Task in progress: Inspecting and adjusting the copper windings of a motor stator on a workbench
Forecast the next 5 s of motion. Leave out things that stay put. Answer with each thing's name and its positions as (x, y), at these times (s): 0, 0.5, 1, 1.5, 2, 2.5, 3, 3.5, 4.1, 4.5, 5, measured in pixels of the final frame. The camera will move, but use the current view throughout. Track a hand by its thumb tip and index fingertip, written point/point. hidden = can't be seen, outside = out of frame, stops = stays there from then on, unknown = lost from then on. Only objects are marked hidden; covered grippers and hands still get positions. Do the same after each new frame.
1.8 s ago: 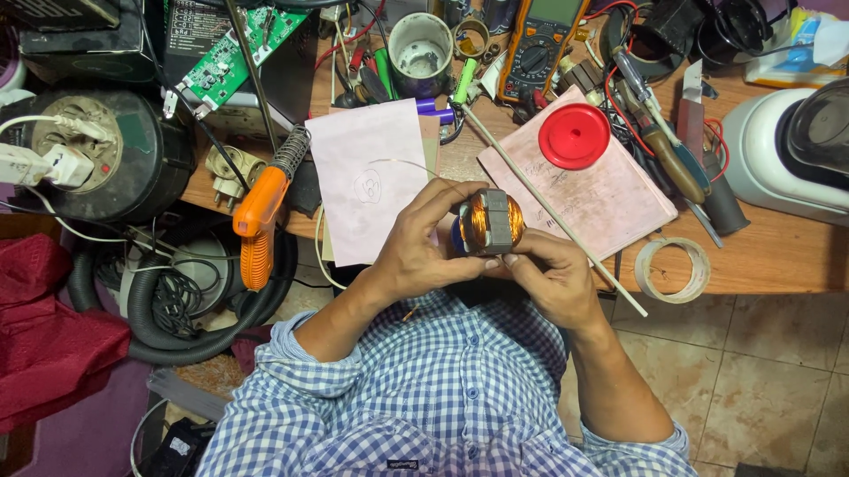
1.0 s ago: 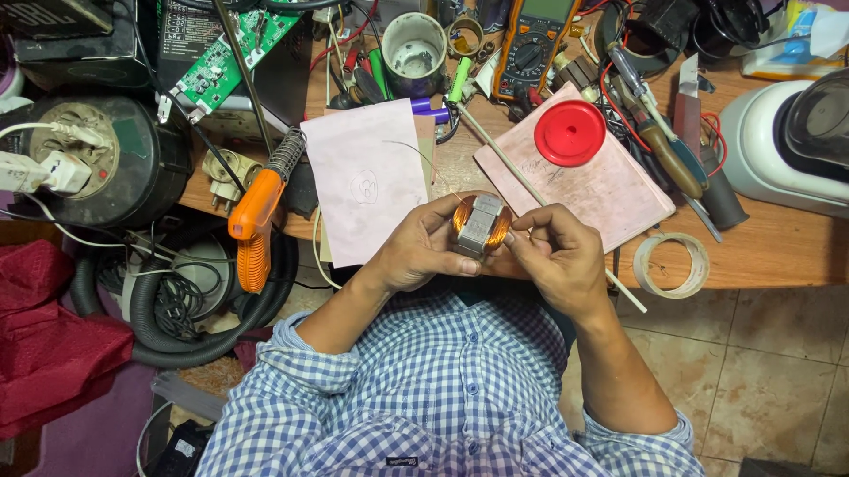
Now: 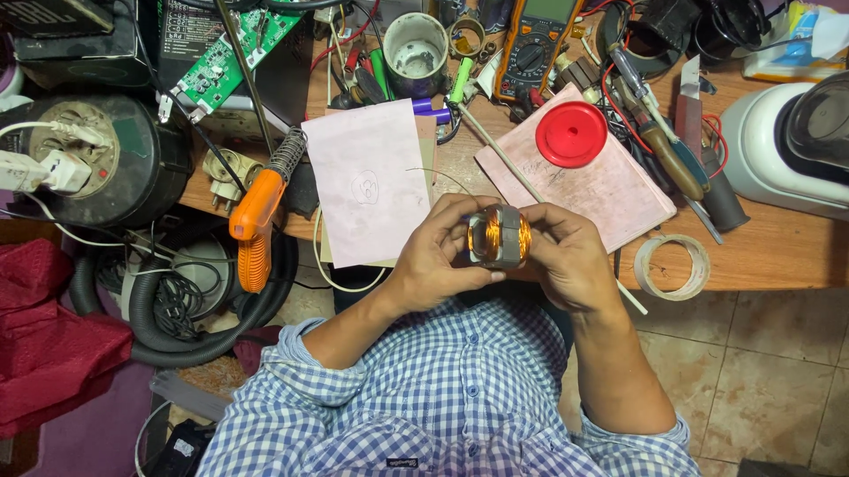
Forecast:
motor stator with copper windings: (500, 237) (496, 238) (512, 254) (505, 241) (501, 232) (467, 220) (471, 232) (476, 232) (490, 234) (509, 258) (500, 243)
left hand: (504, 275)/(498, 202) (500, 282)/(491, 204) (502, 291)/(482, 248) (508, 279)/(468, 256) (500, 270)/(464, 247) (483, 267)/(476, 184) (468, 277)/(489, 213) (471, 274)/(487, 214) (496, 276)/(490, 198) (492, 286)/(484, 235) (501, 279)/(464, 255)
right hand: (509, 235)/(508, 223) (513, 284)/(497, 259) (520, 303)/(479, 259) (520, 267)/(509, 251) (514, 261)/(509, 258) (517, 256)/(511, 244) (515, 238)/(514, 230) (507, 230)/(508, 232) (506, 272)/(491, 263) (511, 301)/(471, 254) (526, 266)/(520, 254)

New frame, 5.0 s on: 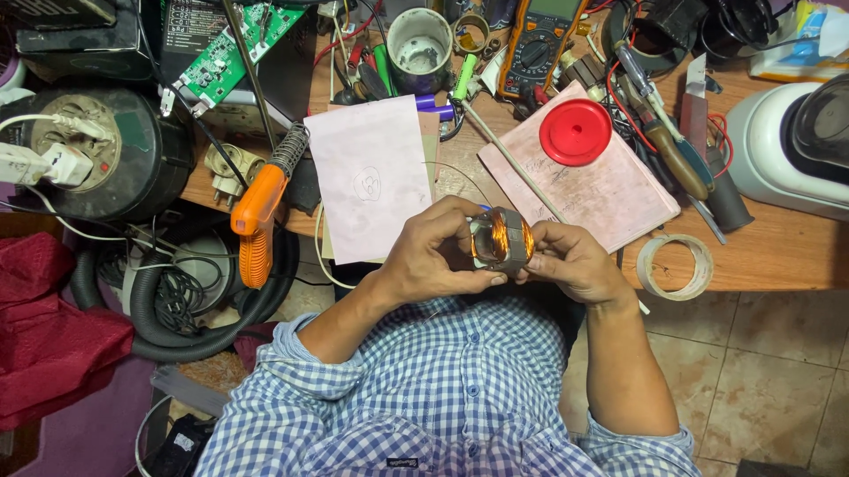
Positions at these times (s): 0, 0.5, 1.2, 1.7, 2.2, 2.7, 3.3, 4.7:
motor stator with copper windings: (501, 241) (500, 235) (490, 220) (473, 224) (482, 226) (484, 221) (507, 248) (496, 229)
left hand: (503, 277)/(465, 253) (499, 271)/(468, 257) (489, 264)/(477, 186) (467, 260)/(481, 202) (470, 262)/(488, 203) (477, 258)/(487, 202) (501, 282)/(495, 207) (493, 269)/(463, 239)
right hand: (527, 265)/(521, 253) (517, 255)/(515, 248) (522, 249)/(518, 244) (519, 234)/(514, 226) (515, 223)/(518, 223) (501, 228)/(498, 226) (515, 288)/(486, 263) (514, 257)/(513, 256)

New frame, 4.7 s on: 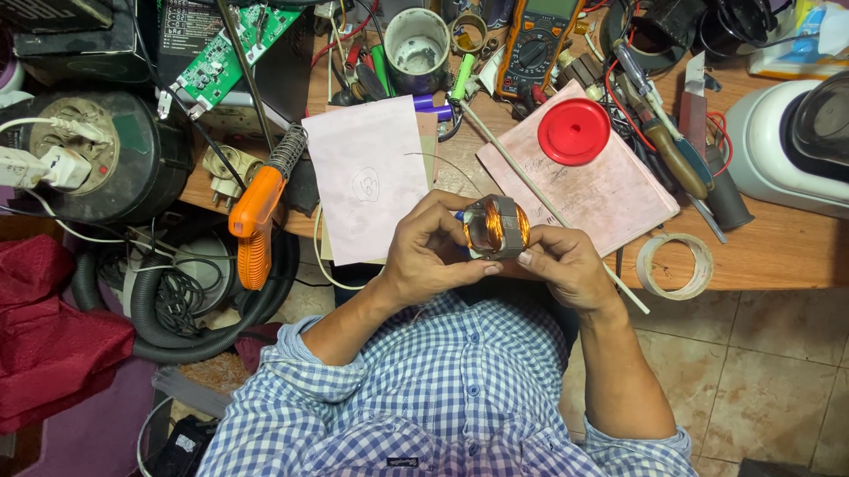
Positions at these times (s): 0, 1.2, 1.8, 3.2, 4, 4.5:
motor stator with copper windings: (496, 228) (476, 231) (476, 227) (505, 249) (499, 237) (492, 226)
left hand: (493, 268)/(463, 239) (477, 276)/(495, 214) (481, 270)/(488, 216) (504, 294)/(487, 224) (505, 275)/(465, 257) (499, 266)/(458, 246)
right hand: (514, 256)/(513, 255) (508, 234)/(528, 243) (520, 226)/(514, 230) (509, 291)/(483, 266) (514, 259)/(510, 253) (514, 258)/(515, 255)

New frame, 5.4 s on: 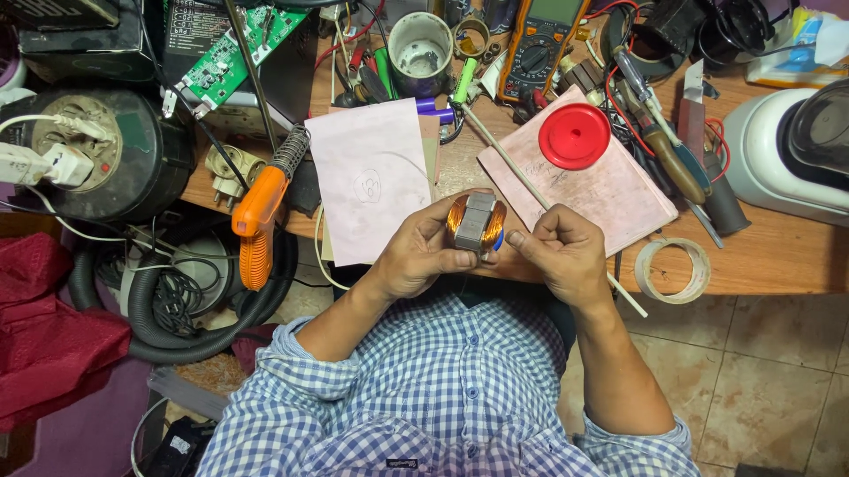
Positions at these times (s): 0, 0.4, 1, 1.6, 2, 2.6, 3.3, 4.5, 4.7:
motor stator with copper windings: (475, 221) (478, 223) (486, 225) (497, 236) (514, 257) (500, 238) (494, 224) (479, 232) (479, 231)
left hand: (475, 262)/(486, 195) (470, 261)/(486, 204) (483, 261)/(491, 200) (502, 276)/(494, 195) (506, 292)/(495, 237) (506, 275)/(464, 252) (500, 261)/(463, 245) (475, 273)/(491, 209) (475, 273)/(491, 210)
right hand: (513, 234)/(533, 245) (508, 226)/(512, 231) (506, 228)/(503, 225) (516, 285)/(492, 250) (523, 305)/(478, 249) (518, 264)/(513, 256) (515, 254)/(512, 253) (514, 234)/(537, 253) (511, 231)/(529, 243)

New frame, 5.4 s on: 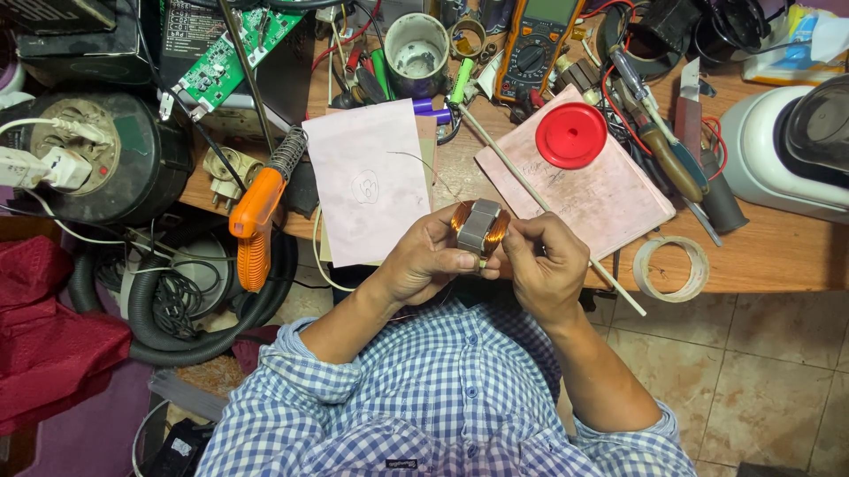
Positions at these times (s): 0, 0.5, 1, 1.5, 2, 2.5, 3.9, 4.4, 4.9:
motor stator with copper windings: (479, 227) (493, 235) (504, 253) (502, 249) (496, 240) (494, 235) (477, 232) (494, 237) (502, 250)
left hand: (477, 264)/(491, 213) (502, 275)/(492, 202) (499, 286)/(500, 210) (505, 286)/(468, 255) (502, 275)/(466, 257) (499, 275)/(476, 209) (471, 270)/(494, 214) (498, 286)/(495, 208) (501, 291)/(497, 214)
right hand: (509, 224)/(511, 230) (499, 257)/(492, 246) (518, 295)/(482, 263) (531, 291)/(498, 257) (510, 267)/(509, 264) (509, 260)/(523, 268) (506, 236)/(507, 241) (500, 249)/(498, 241) (512, 292)/(496, 273)

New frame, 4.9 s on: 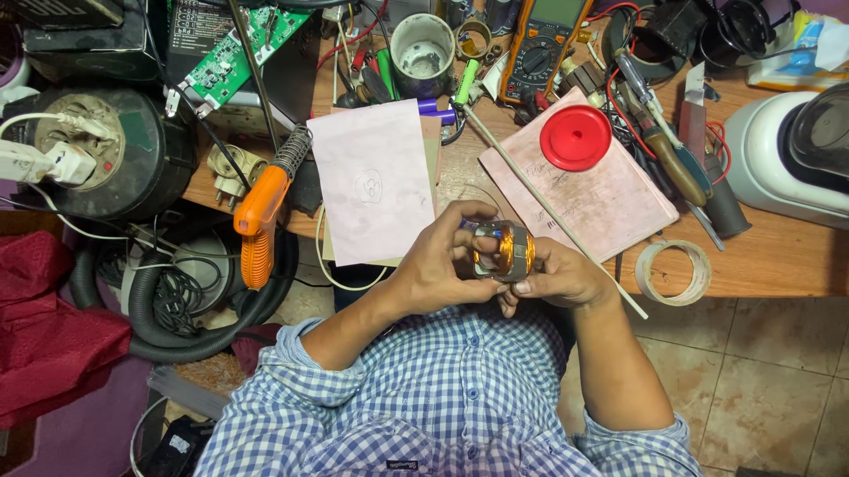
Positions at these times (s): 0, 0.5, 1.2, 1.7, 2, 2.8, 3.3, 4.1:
motor stator with copper windings: (504, 250) (506, 254) (500, 236) (483, 232) (474, 231) (479, 227) (494, 236) (510, 261)
left hand: (502, 291)/(500, 214) (509, 288)/(473, 255) (501, 275)/(469, 258) (490, 276)/(488, 198) (472, 267)/(484, 202) (468, 261)/(496, 205) (496, 276)/(495, 201) (503, 292)/(484, 251)
right hand: (514, 292)/(498, 273) (529, 297)/(505, 268) (564, 261)/(544, 260) (514, 255)/(533, 263) (507, 249)/(535, 262) (517, 238)/(505, 234) (499, 245)/(496, 241) (324, 176)/(306, 152)

